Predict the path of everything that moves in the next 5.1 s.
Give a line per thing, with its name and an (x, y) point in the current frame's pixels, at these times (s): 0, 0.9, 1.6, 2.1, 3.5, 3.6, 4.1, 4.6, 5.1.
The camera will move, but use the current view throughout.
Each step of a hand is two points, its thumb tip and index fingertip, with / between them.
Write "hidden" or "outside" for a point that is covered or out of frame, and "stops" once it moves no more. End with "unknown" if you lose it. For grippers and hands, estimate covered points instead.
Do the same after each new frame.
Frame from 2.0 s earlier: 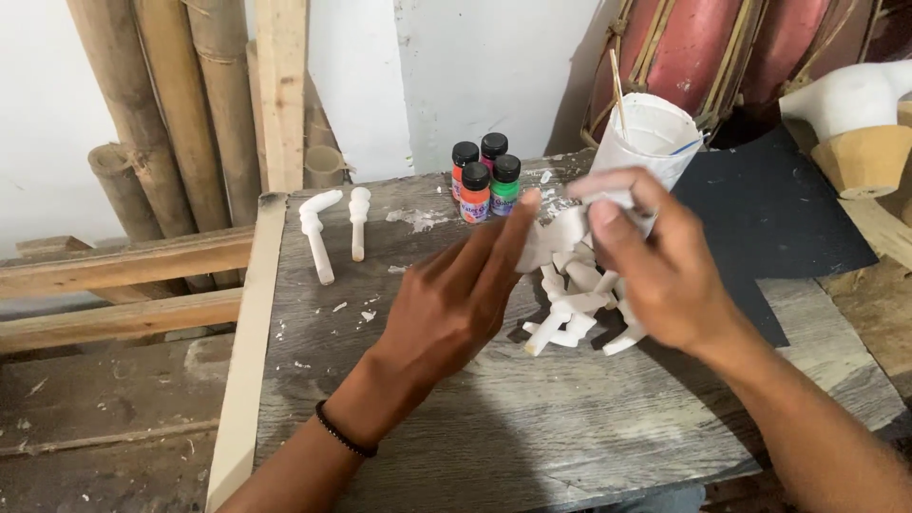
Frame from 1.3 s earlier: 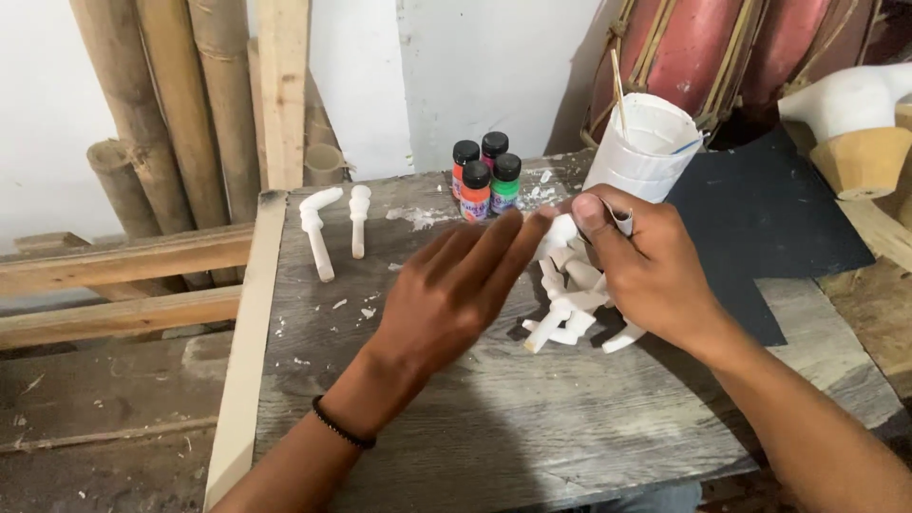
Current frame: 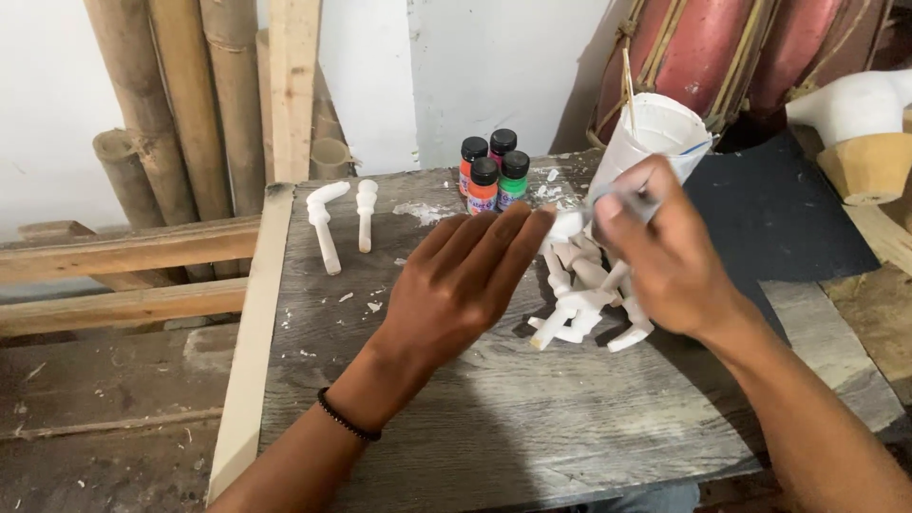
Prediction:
white carved figurine piece: (561, 228) (557, 235) (556, 245) (556, 253) (561, 241) (564, 239) (563, 243) (563, 245) (562, 238)
small gray sandpaper piece: (623, 207) (595, 234) (596, 238) (602, 230) (636, 217) (646, 214) (662, 218) (644, 235) (642, 225)
left hand: (520, 234)/(546, 212) (528, 239)/(547, 225) (536, 241)/(551, 226) (542, 252)/(556, 225) (505, 236)/(545, 228) (509, 240)/(544, 219) (538, 256)/(544, 216) (530, 250)/(548, 220) (544, 265)/(532, 209)
right hand: (607, 205)/(616, 213) (570, 236)/(588, 224) (567, 233)/(604, 243) (569, 221)/(603, 235) (605, 218)/(636, 227) (611, 218)/(650, 219) (626, 215)/(662, 210) (587, 242)/(629, 241) (601, 224)/(644, 235)

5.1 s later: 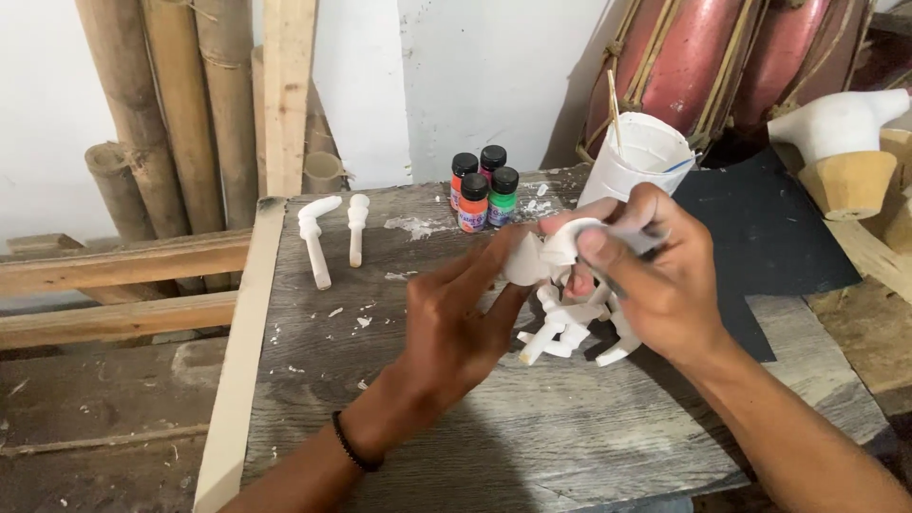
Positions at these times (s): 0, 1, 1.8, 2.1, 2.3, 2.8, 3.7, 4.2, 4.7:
white carved figurine piece: (547, 254) (543, 246) (547, 245) (556, 259) (550, 255) (551, 252) (503, 235) (486, 231) (478, 235)
small gray sandpaper piece: (624, 242) (610, 244) (613, 238) (646, 217) (634, 223) (619, 248) (602, 225) (561, 235) (552, 266)
left hand: (530, 280)/(517, 226) (547, 277)/(541, 245) (546, 273)/(555, 219) (555, 285)/(579, 278) (551, 280)/(555, 270) (552, 282)/(546, 222) (507, 254)/(495, 214) (531, 261)/(486, 207) (527, 263)/(520, 240)
right hand: (585, 241)/(627, 252) (569, 242)/(617, 251) (576, 233)/(622, 252) (610, 206)/(652, 224) (598, 211)/(640, 241) (597, 224)/(632, 260) (594, 222)/(602, 228) (565, 242)/(574, 210) (557, 248)/(565, 262)

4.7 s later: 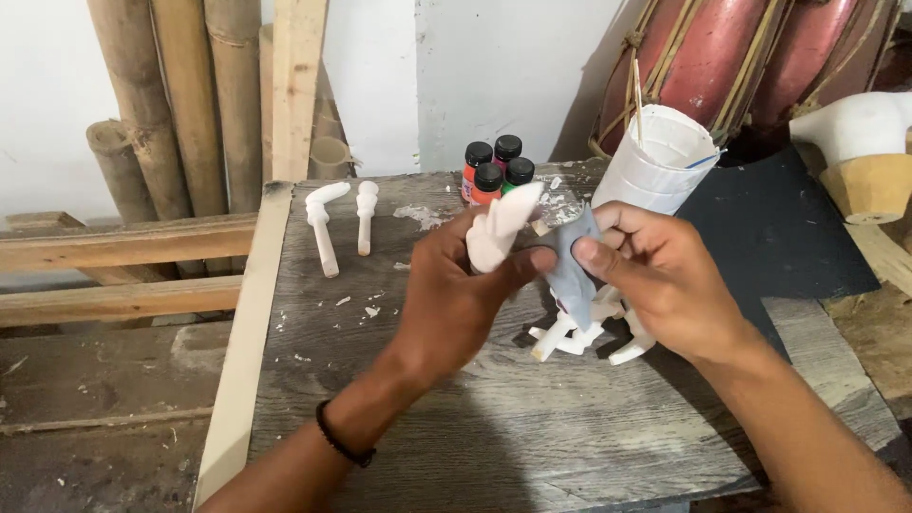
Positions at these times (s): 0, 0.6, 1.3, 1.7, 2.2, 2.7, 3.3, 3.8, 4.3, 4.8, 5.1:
white carved figurine piece: (500, 228) (502, 218) (536, 223) (537, 221) (544, 230) (556, 242) (556, 259) (546, 266) (547, 265) (543, 253) (537, 254)
small gray sandpaper piece: (573, 262) (599, 241) (611, 246) (593, 268) (602, 252) (619, 253) (608, 252) (602, 262) (604, 266) (597, 267) (628, 270)
left hand: (551, 259)/(544, 234) (553, 253)/(531, 226) (529, 238)/(544, 211) (522, 235)/(539, 208) (534, 246)/(546, 219) (546, 260)/(557, 230) (545, 257)/(549, 292) (533, 245)/(545, 297) (526, 243)/(551, 288) (512, 242)/(536, 303) (509, 232)/(536, 283)
right hand: (580, 244)/(586, 259) (580, 257)/(584, 250) (625, 222)/(585, 206) (606, 249)/(604, 228) (585, 247)/(594, 235) (590, 238)/(619, 241) (574, 241)/(614, 269) (558, 256)/(596, 263) (565, 269)/(611, 264) (558, 262)/(595, 266) (588, 262)/(619, 250)

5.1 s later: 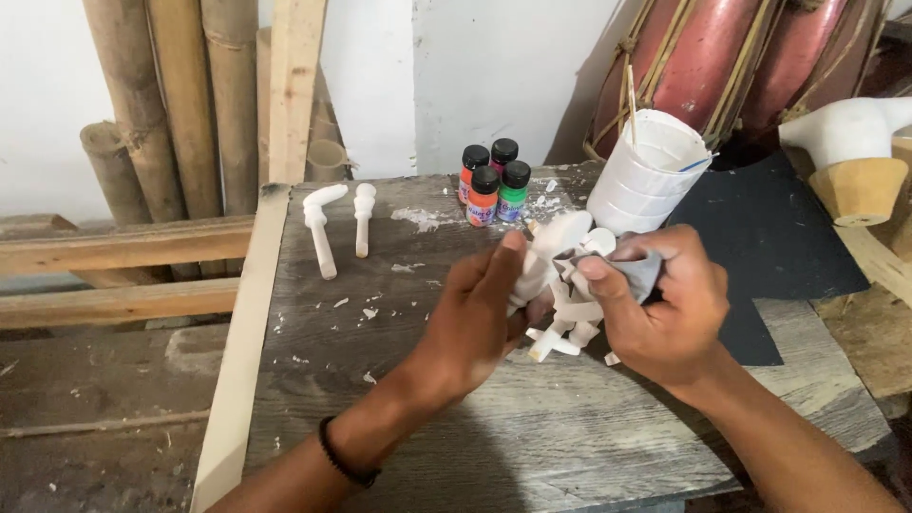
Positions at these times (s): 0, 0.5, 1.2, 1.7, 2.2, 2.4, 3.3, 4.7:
white carved figurine piece: (543, 256) (554, 269) (544, 259) (547, 277) (549, 270) (548, 271) (554, 265) (531, 246)
small gray sandpaper piece: (631, 274) (614, 274) (623, 275) (603, 272) (607, 275) (602, 272) (618, 263) (605, 248)
left hand: (516, 234)/(541, 285) (531, 244)/(540, 296) (515, 230)/(542, 288) (529, 247)/(552, 306) (523, 239)/(555, 289) (530, 245)/(551, 313) (526, 246)/(555, 303) (530, 256)/(541, 247)
right hand: (592, 265)/(623, 254) (573, 273)/(614, 260) (629, 251)/(636, 252) (566, 258)/(587, 255) (568, 254)/(587, 256) (568, 252)/(591, 255) (578, 252)/(615, 254) (594, 248)/(621, 252)

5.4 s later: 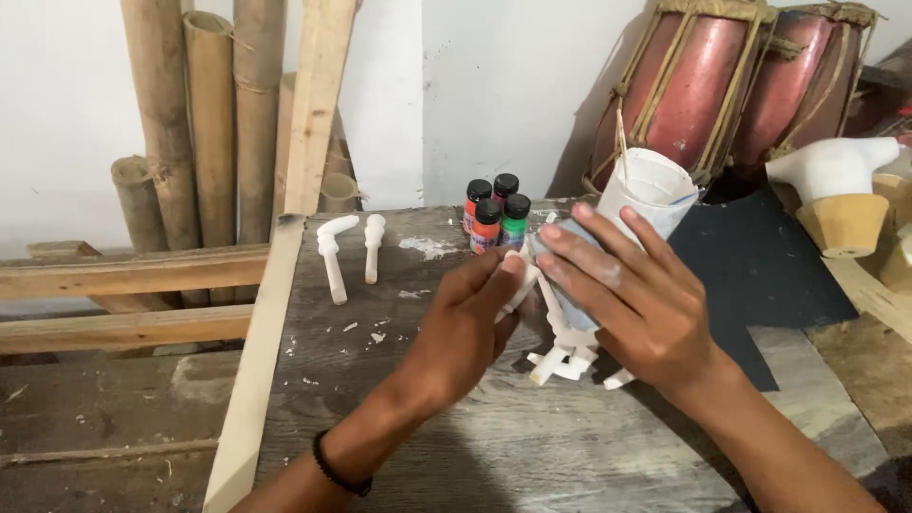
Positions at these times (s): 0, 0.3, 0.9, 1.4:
small gray sandpaper piece: (573, 274) (559, 273) (555, 270) (555, 264)
left hand: (520, 258)/(552, 265) (510, 258)/(521, 296) (506, 269)/(514, 290) (519, 271)/(513, 310)
right hand: (581, 282)/(541, 256) (564, 286)/(528, 260) (558, 281)/(521, 252) (567, 257)/(528, 240)

